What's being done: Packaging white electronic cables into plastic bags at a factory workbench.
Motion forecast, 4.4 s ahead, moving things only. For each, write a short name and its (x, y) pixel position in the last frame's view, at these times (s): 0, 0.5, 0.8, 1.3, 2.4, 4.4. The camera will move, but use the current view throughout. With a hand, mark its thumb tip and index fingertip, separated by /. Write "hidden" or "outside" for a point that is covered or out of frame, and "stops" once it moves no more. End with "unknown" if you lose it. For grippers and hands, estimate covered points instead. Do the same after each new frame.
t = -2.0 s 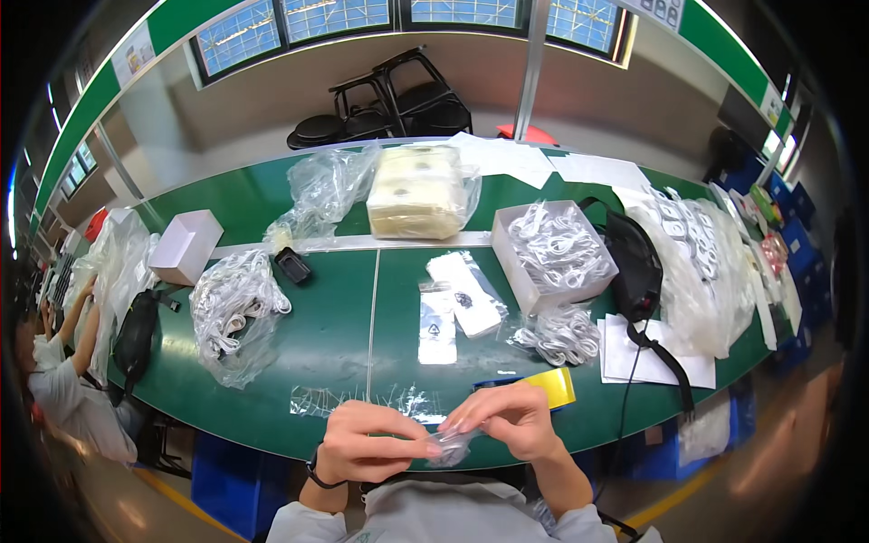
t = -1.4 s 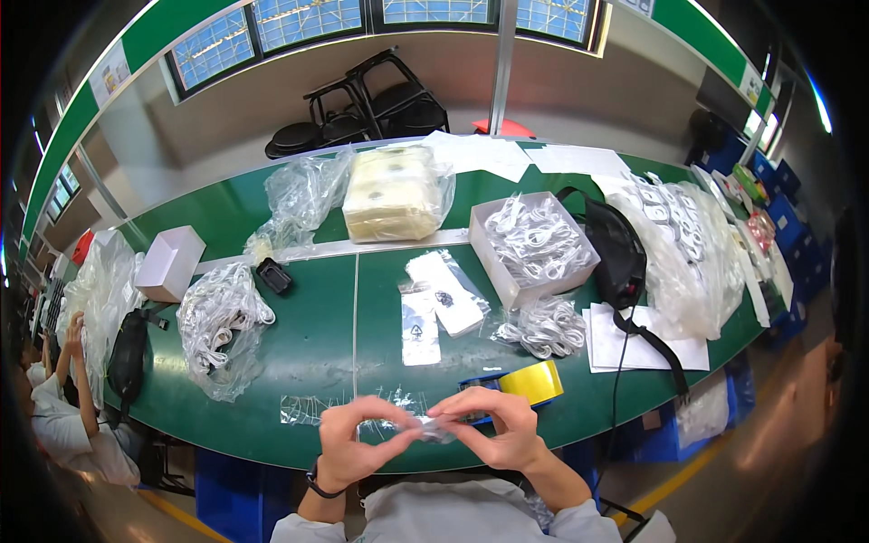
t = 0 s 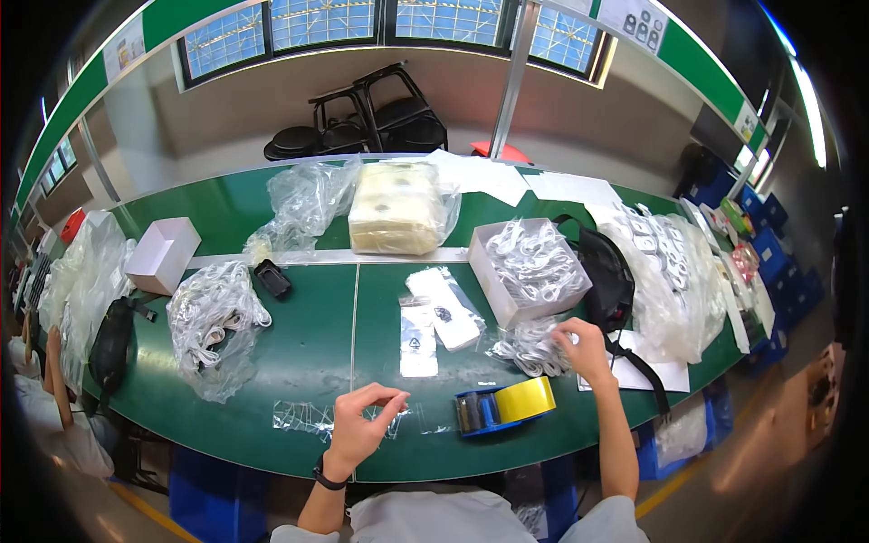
coiled white cable in clear bag: (559, 342) (426, 377) (405, 398) (396, 401) (398, 412) (281, 440)
left hand: (400, 397)/(402, 396) (447, 398)/(431, 354) (416, 401)/(413, 368) (389, 386)/(388, 383) (399, 402)/(394, 397) (262, 426)/(264, 424)
right hand: (555, 336)/(561, 330) (429, 355)/(441, 358) (402, 361)/(417, 356) (401, 383)/(402, 375) (410, 403)/(410, 393) (365, 436)/(360, 418)

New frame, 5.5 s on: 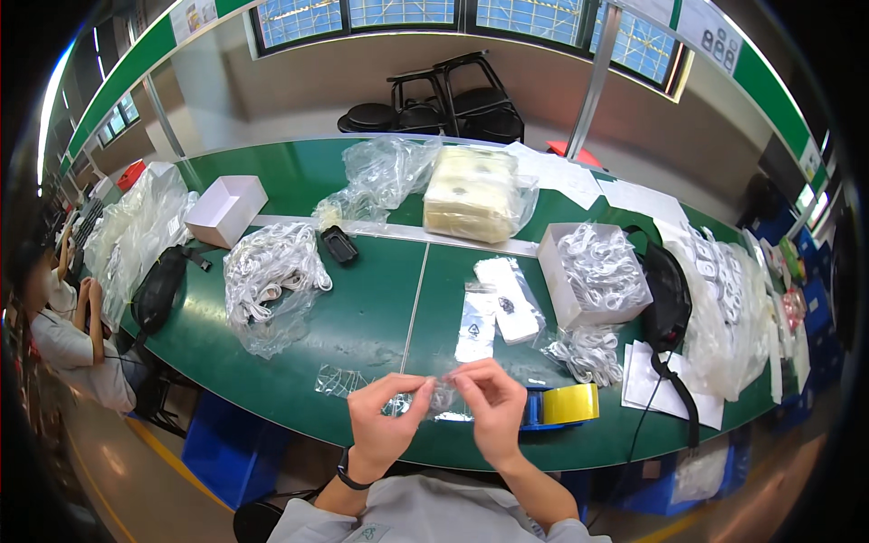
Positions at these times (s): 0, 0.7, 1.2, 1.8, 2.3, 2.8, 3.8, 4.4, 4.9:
coiled white cable in clear bag: (443, 398) (452, 400) (453, 391) (464, 405) (476, 416) (473, 410) (469, 423) (480, 420) (630, 240)
left hand: (424, 384)/(426, 376) (434, 386)/(434, 380) (443, 380)/(444, 373) (454, 392)/(459, 377) (447, 402)/(452, 391) (451, 392)/(459, 380) (448, 447)/(454, 420) (476, 396)/(483, 388) (404, 359)/(433, 331)
right hand: (455, 383)/(457, 382) (477, 386)/(480, 383) (458, 402)/(471, 376) (475, 392)/(483, 391) (494, 396)/(496, 391) (491, 398)/(491, 391) (493, 415)/(490, 409) (497, 401)/(496, 392) (638, 248)/(638, 240)

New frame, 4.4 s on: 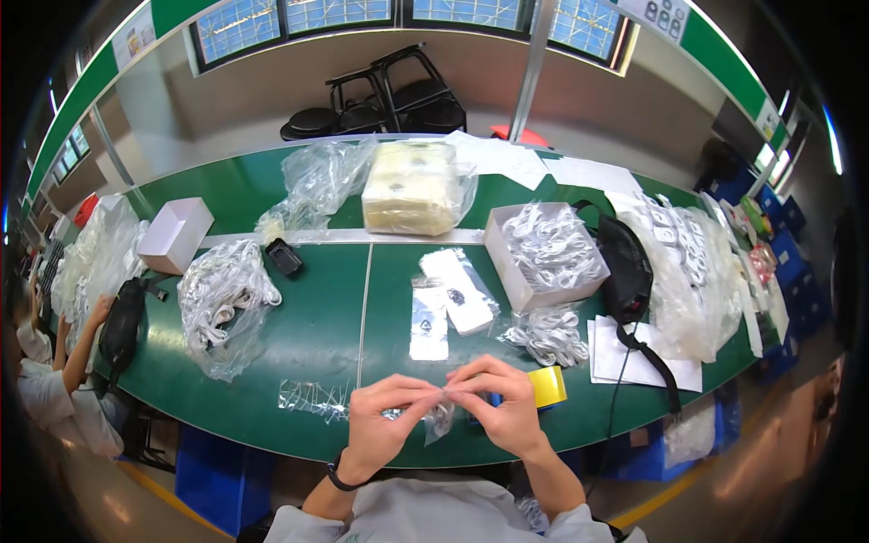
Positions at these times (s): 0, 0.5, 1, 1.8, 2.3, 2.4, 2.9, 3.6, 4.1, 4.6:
coiled white cable in clear bag: (439, 418) (575, 215) hidden hidden hidden hidden hidden hidden hidden hidden
coiled white cable in clear bag: hidden hidden hidden (386, 372) (399, 382) (388, 391) (387, 398) (395, 412) (395, 443) (366, 458)
left hand: (430, 395)/(436, 385) (350, 366)/(378, 334) (363, 376)/(385, 363) (416, 372)/(392, 329) (409, 383)/(412, 358) (398, 375)/(400, 357) (377, 367)/(384, 364) (397, 400)/(392, 401) (392, 434)/(390, 430) (356, 459)/(357, 455)
right hand: (452, 396)/(450, 388) (584, 223)/(584, 215) (500, 332)/(508, 326) (384, 356)/(385, 348) (394, 351)/(397, 342) (391, 362)/(394, 357) (389, 372)/(384, 360) (414, 402)/(409, 391) (407, 430)/(400, 419) (382, 415)/(378, 414)

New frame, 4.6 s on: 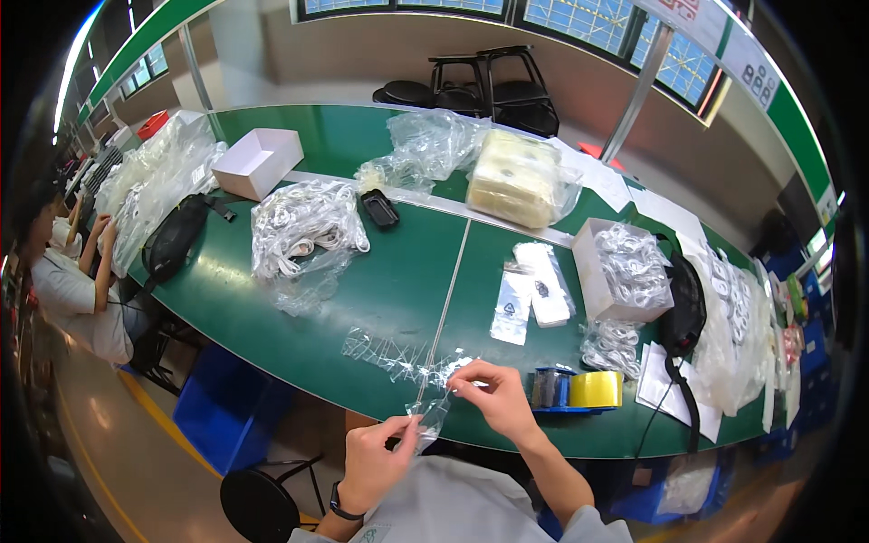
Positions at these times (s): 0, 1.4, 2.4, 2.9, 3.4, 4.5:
coiled white cable in clear bag: (426, 424) (367, 420) (366, 415) (393, 382) (444, 378) (493, 426)
left hand: (415, 423)/(417, 419) (351, 412)/(354, 406) (347, 405)/(353, 402) (369, 373)/(375, 367) (426, 380)/(428, 367) (454, 423)/(473, 421)
right hand: (455, 383)/(450, 382) (360, 372)/(357, 364) (362, 370)/(355, 349) (404, 378)/(400, 368) (460, 372)/(457, 363) (524, 420)/(512, 418)

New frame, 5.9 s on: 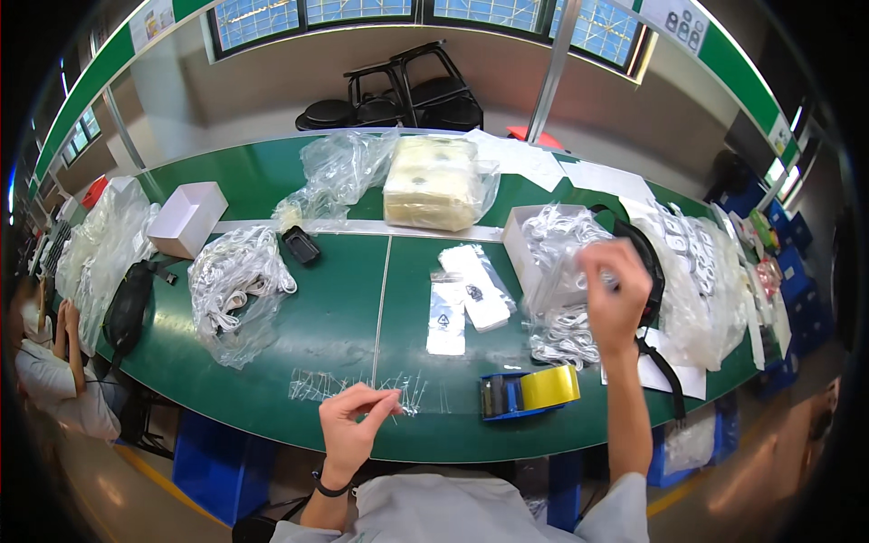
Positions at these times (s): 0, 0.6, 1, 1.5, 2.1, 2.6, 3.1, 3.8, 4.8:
coiled white cable in clear bag: hidden (564, 322) (568, 323) (483, 413) (415, 398) (422, 422) (416, 405) (429, 412) (401, 405)
left hand: (394, 398)/(398, 395) (372, 398)/(378, 396) (371, 398)/(378, 397) (429, 379)/(442, 347) (406, 382)/(418, 385) (412, 392)/(445, 382) (433, 402)/(423, 376) (418, 396)/(424, 394) (422, 391)/(418, 384)
right hand: (575, 266)/(576, 263) (571, 322)/(572, 306) (576, 324)/(581, 311) (500, 402)/(484, 387) (462, 382)/(446, 358) (435, 396)/(435, 387) (427, 389)/(438, 386) (437, 385)/(451, 378) (441, 391)/(441, 377)

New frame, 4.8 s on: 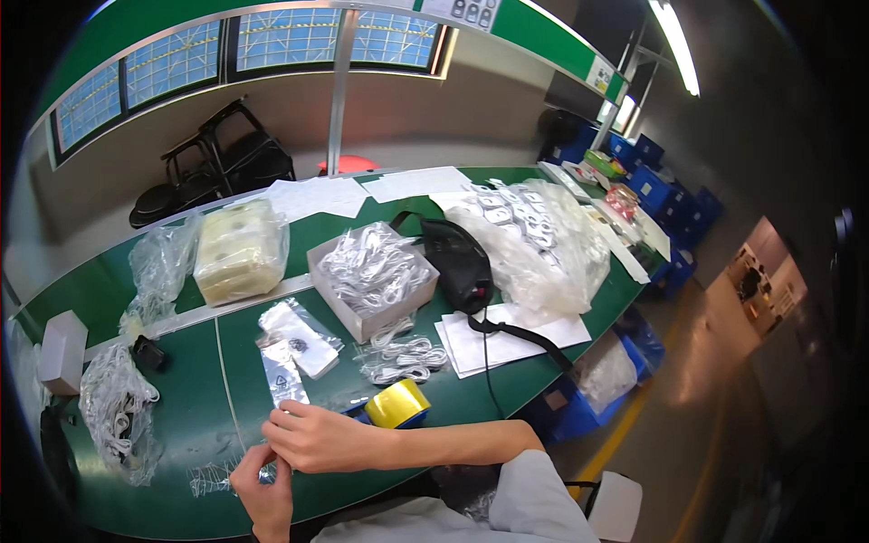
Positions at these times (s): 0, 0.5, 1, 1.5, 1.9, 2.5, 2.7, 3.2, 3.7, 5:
coiled white cable in clear bag: (269, 472) (278, 463) (300, 482) (333, 529) (317, 528) (276, 536) (281, 538) (285, 536) (295, 532) (297, 476)
left hand: (283, 453)/(276, 449) (273, 446)/(272, 444) (294, 471)/(287, 466) (330, 518)/(326, 514) (309, 520)/(305, 515) (285, 534)/(280, 535) (286, 534)/(280, 536) (289, 533)/(282, 533) (288, 523)/(283, 524) (298, 486)/(286, 473)
right hand: (295, 448)/(287, 436) (284, 442)/(287, 434) (307, 464)/(301, 458) (335, 507)/(333, 505) (315, 486)/(315, 490) (299, 434)/(298, 431) (299, 447)/(289, 443) (314, 479)/(295, 464) (319, 470)/(302, 458) (300, 471)/(300, 467)

